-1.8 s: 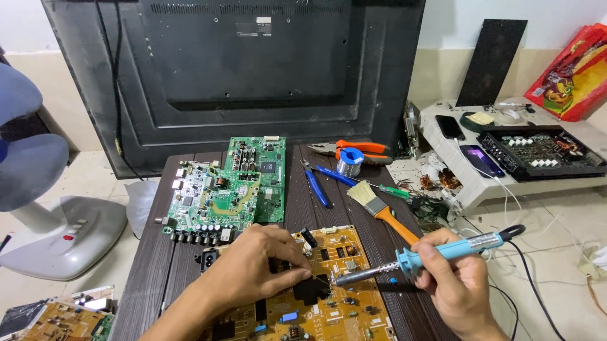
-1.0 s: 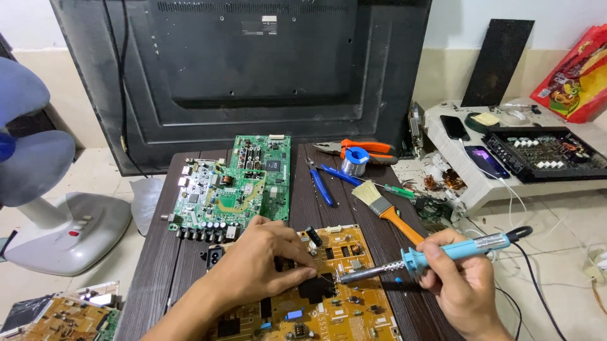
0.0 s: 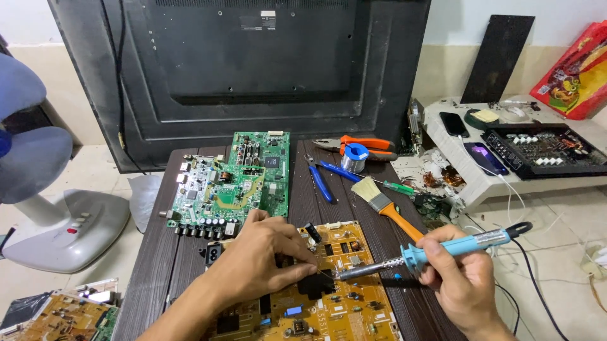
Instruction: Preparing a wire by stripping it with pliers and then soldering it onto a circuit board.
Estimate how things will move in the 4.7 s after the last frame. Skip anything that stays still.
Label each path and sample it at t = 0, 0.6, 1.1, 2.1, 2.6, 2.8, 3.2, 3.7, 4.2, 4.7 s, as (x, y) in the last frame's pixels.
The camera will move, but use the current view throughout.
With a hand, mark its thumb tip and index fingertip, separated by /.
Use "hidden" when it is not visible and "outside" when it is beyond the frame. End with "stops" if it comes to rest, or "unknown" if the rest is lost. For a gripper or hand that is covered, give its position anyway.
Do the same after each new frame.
light blue soldering iron: (435, 251) (435, 251) (435, 250) (436, 250) (441, 251) (447, 249) (478, 242) (481, 262) (539, 275) (546, 274)
small blue capacitor: (397, 276) (397, 276) (397, 276) (397, 276) (397, 276) (397, 276) (397, 276) (397, 276) (397, 276) (373, 273)
left hand: (315, 275)/(315, 265) (317, 276)/(317, 265) (318, 276)/(317, 265) (316, 275)/(316, 264) (317, 268)/(317, 261) (314, 257)/(311, 250) (312, 239)/(309, 235) (315, 213)/(310, 208) (385, 264)/(378, 256) (405, 269)/(400, 268)
right hand: (429, 244)/(420, 249) (429, 244)/(420, 250) (430, 243)/(420, 250) (429, 243)/(421, 250) (434, 242)/(424, 249) (446, 239)/(435, 246) (484, 234)/(472, 237) (486, 253)/(473, 250) (549, 268)/(531, 261) (564, 271)/(543, 261)

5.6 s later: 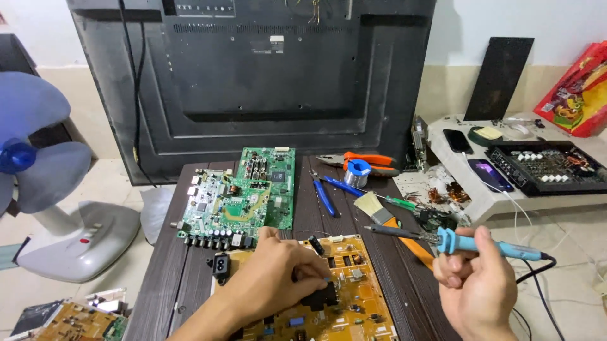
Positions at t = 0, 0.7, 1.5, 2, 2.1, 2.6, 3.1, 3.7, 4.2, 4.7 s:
light blue soldering iron: (465, 243) (445, 255) (433, 257) stops
right hand: (479, 232)/(455, 237) (451, 243)/(433, 251) (431, 246)/(417, 256) stops

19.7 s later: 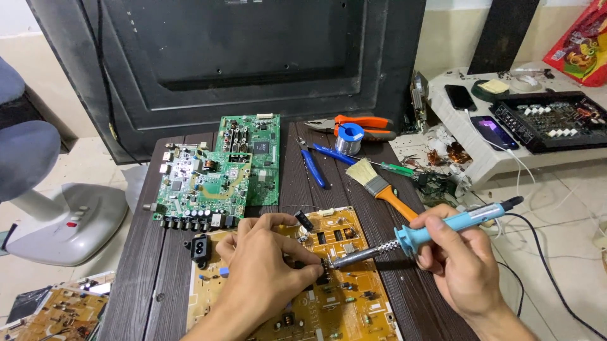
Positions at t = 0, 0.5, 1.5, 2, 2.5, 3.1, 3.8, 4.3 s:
right hand: (433, 220)/(413, 230) (433, 220)/(415, 229) (435, 219)/(415, 228) (433, 220)/(415, 228) (432, 219)/(414, 228) (433, 219)/(415, 226) (431, 219)/(413, 227) (444, 214)/(425, 223)

